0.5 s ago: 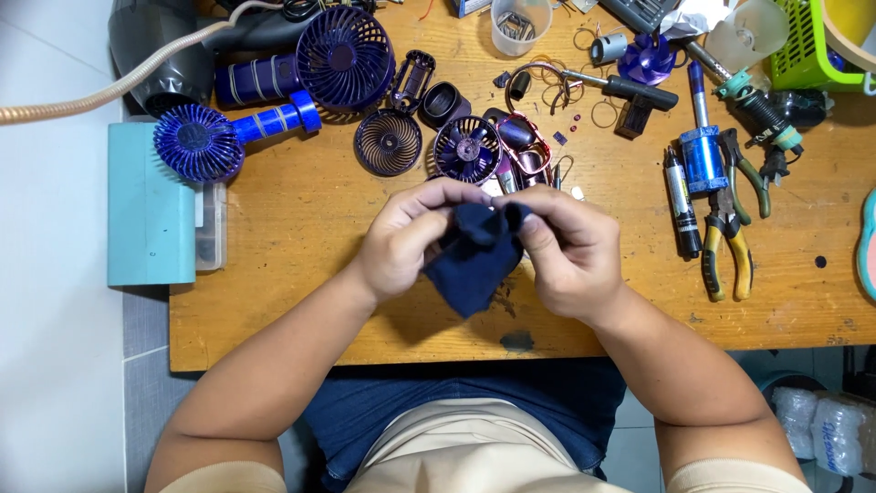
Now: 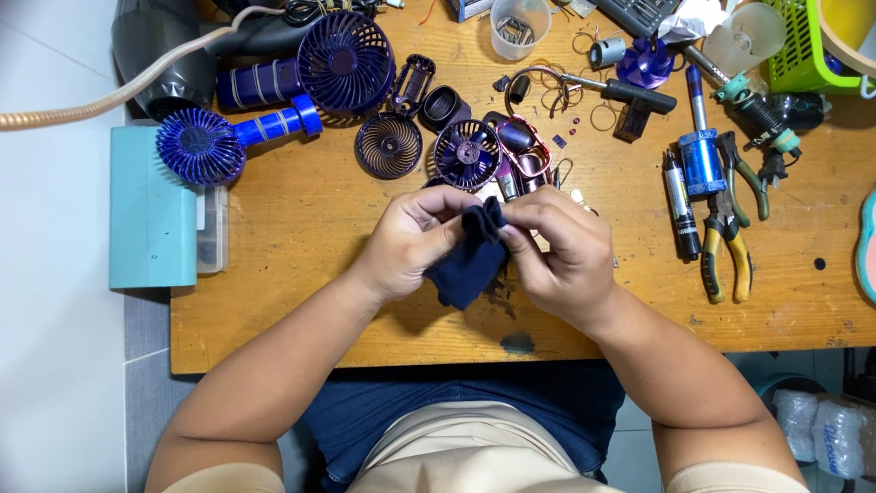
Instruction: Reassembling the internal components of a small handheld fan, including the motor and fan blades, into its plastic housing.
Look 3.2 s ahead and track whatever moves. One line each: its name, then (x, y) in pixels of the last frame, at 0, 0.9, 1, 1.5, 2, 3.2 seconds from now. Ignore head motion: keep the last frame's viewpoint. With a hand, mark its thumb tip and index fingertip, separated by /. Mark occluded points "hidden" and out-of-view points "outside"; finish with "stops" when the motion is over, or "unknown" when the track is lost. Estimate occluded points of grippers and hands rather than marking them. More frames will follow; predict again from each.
left hand: (474, 218)/(484, 204) (477, 227)/(477, 227) (476, 225)/(477, 226) (485, 223)/(492, 219) (476, 231)/(484, 227) (480, 247)/(481, 241)
right hand: (499, 219)/(492, 214) (502, 226)/(499, 225) (503, 227)/(498, 226) (494, 221)/(493, 221) (495, 238)/(494, 234) (496, 252)/(494, 239)

